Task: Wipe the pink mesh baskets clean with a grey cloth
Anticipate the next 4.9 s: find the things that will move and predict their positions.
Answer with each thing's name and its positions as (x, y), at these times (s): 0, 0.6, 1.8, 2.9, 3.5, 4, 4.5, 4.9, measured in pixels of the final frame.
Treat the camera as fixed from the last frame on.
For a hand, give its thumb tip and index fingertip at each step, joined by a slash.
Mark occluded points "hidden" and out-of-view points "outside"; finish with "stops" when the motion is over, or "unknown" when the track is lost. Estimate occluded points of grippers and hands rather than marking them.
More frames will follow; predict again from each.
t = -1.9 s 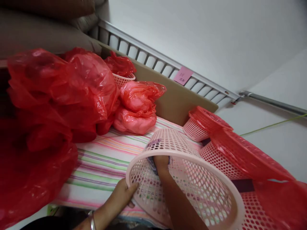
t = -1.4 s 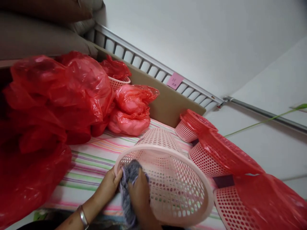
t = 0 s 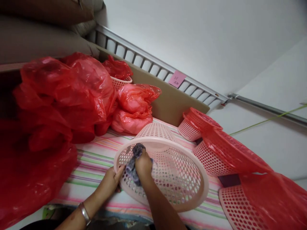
pink mesh basket: (160, 167) (160, 164) (162, 164) (156, 161) (156, 161) (155, 158) (153, 160) (158, 157)
grey cloth: (135, 163) (141, 154) (140, 162) (138, 156) (133, 159) (132, 159) (129, 186) (139, 153)
left hand: (126, 165)/(125, 176) (121, 156)/(124, 161) (125, 172)/(125, 185) (119, 162)/(117, 176) (119, 166)/(118, 180) (121, 167)/(120, 179) (118, 161)/(121, 158) (124, 170)/(127, 168)
right hand: (140, 157)/(143, 151) (143, 149)/(145, 144) (145, 155)/(144, 150) (141, 150)/(141, 146) (138, 150)/(139, 145) (136, 152)/(136, 146) (135, 173)/(135, 162) (139, 138)/(139, 136)

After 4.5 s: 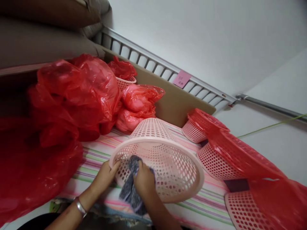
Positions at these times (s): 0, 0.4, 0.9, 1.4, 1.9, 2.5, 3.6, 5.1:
pink mesh basket: (156, 160) (161, 157) (159, 162) (159, 158) (156, 159) (159, 155) (156, 157) (155, 154)
grey cloth: (131, 185) (142, 153) (129, 198) (139, 153) (128, 195) (139, 153) (137, 155) (133, 164)
left hand: (121, 159)/(124, 157) (127, 169)/(130, 167) (127, 167)/(128, 160) (124, 166)/(126, 157) (125, 167)/(126, 159) (125, 167)/(128, 163) (122, 165)/(123, 156) (123, 167)/(126, 164)
right hand: (138, 172)/(138, 161) (142, 138)/(142, 136) (136, 194)/(136, 175) (139, 139)/(139, 136) (134, 183)/(133, 169) (140, 138)/(139, 135) (139, 141)/(138, 137) (136, 150)/(135, 145)

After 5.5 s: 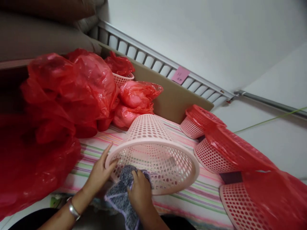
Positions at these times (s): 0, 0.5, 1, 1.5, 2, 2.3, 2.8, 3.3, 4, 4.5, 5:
grey cloth: (123, 194) (135, 151) (128, 172) (128, 168) (127, 180) (127, 188) (128, 166) (129, 172) (131, 182) (135, 166) (137, 154)
left hand: (119, 159)/(117, 150) (118, 160)/(121, 154) (120, 162)/(124, 158) (117, 162)/(120, 158) (121, 164)/(124, 160) (121, 163)/(123, 157) (116, 158)/(119, 162) (118, 159)/(122, 156) (124, 170)/(127, 164) (126, 170)/(126, 160) (128, 171)/(129, 160)
right hand: (131, 188)/(130, 173) (136, 136)/(136, 132) (133, 162)/(133, 154) (134, 158)/(133, 149) unknown

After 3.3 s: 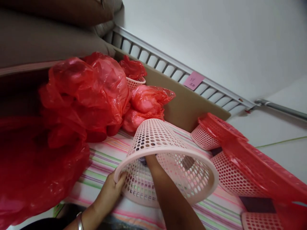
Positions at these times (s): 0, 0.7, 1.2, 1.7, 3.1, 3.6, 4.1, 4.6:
pink mesh basket: (163, 164) (168, 172) (168, 167) (166, 170) (165, 166) (160, 169) (165, 170) (164, 165)
grey cloth: (138, 185) (140, 197) (144, 179) (147, 164) (143, 157) (125, 211) (141, 160) (145, 157)
left hand: (128, 172)/(132, 167) (135, 185)/(137, 177) (136, 184)/(135, 171) (139, 187)/(139, 172) (128, 172)/(129, 162) (127, 171)/(127, 160) (131, 174)/(132, 162) (127, 168)/(128, 160)

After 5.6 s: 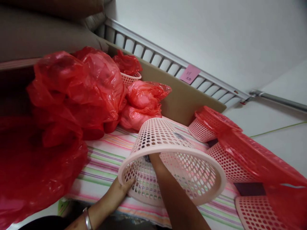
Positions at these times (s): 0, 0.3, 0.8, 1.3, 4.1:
pink mesh basket: (168, 164) (167, 164) (164, 167) (165, 160) (158, 156)
grey cloth: (147, 157) (140, 174) (137, 181) (143, 152) (137, 159)
left hand: (135, 176)/(136, 164) (137, 178)/(137, 163) (129, 171)/(132, 162) (128, 170)/(131, 158) (125, 166)/(126, 156)
right hand: (146, 140)/(146, 138) (144, 166)/(145, 157) (143, 176)/(143, 162) (145, 137)/(143, 134) (137, 146)/(136, 141)

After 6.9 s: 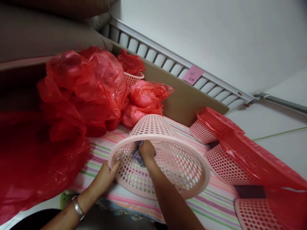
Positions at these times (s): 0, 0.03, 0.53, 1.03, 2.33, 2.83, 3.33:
pink mesh basket: (158, 158) (157, 158) (164, 164) (163, 159) (161, 156) (159, 161) (157, 159)
grey cloth: (139, 153) (137, 155) (138, 167) (143, 149) (141, 150) (128, 198) (135, 156)
left hand: (122, 159)/(124, 152) (122, 159)/(124, 152) (128, 169)/(129, 162) (127, 163)/(128, 157) (126, 169)/(126, 158) (125, 166)/(127, 161) (123, 162)/(124, 153)
right hand: (142, 144)/(141, 140) (141, 148)/(140, 142) (142, 157)/(142, 151) (145, 136)/(146, 132) (141, 133)/(141, 132) (136, 190)/(133, 173) (141, 145)/(141, 141)

